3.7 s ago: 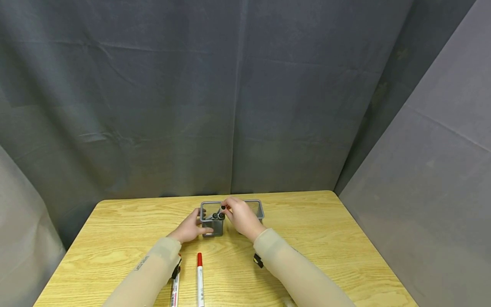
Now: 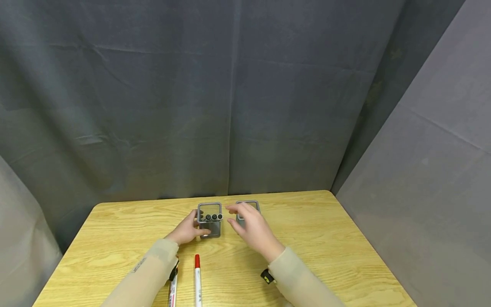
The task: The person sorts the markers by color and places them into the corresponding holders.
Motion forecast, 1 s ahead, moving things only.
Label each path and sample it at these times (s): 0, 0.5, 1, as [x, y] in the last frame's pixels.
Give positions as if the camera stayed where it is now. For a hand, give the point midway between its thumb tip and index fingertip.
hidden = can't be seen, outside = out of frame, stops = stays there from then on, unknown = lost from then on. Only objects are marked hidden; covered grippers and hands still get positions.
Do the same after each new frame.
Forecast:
right hand: [235, 212] [243, 220] [257, 221]

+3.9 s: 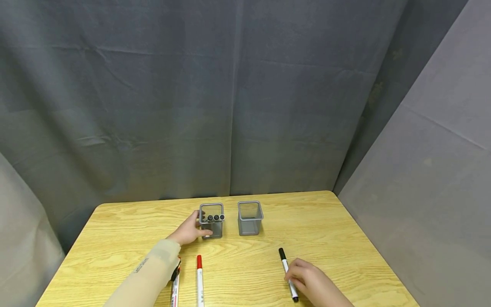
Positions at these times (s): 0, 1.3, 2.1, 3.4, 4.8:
black-capped white marker: [288, 275] [289, 274] [288, 273] [286, 272] [285, 257]
right hand: [292, 277] [294, 285] [291, 286] [290, 287] [293, 255]

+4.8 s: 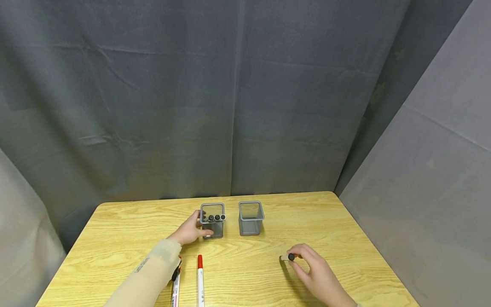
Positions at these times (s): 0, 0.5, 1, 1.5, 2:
black-capped white marker: [286, 258] [285, 250] [282, 240] [277, 228] [266, 220]
right hand: [294, 256] [293, 245] [293, 233] [290, 222] [281, 214]

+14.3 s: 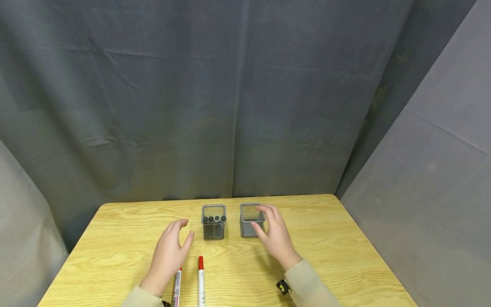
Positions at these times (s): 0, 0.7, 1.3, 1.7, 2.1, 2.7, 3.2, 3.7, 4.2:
left hand: [200, 224] [201, 231] [204, 236] [206, 239] [206, 246] [200, 261] [194, 267] [192, 276] [190, 290]

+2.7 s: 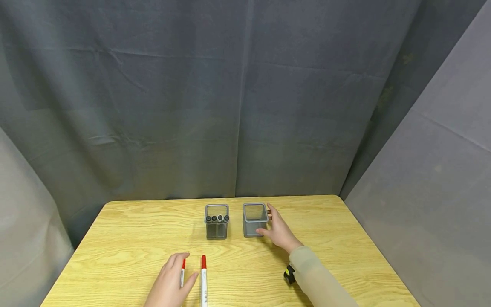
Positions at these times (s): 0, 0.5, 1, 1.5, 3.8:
left hand: [203, 260] [197, 266] [194, 275] [192, 289] unknown

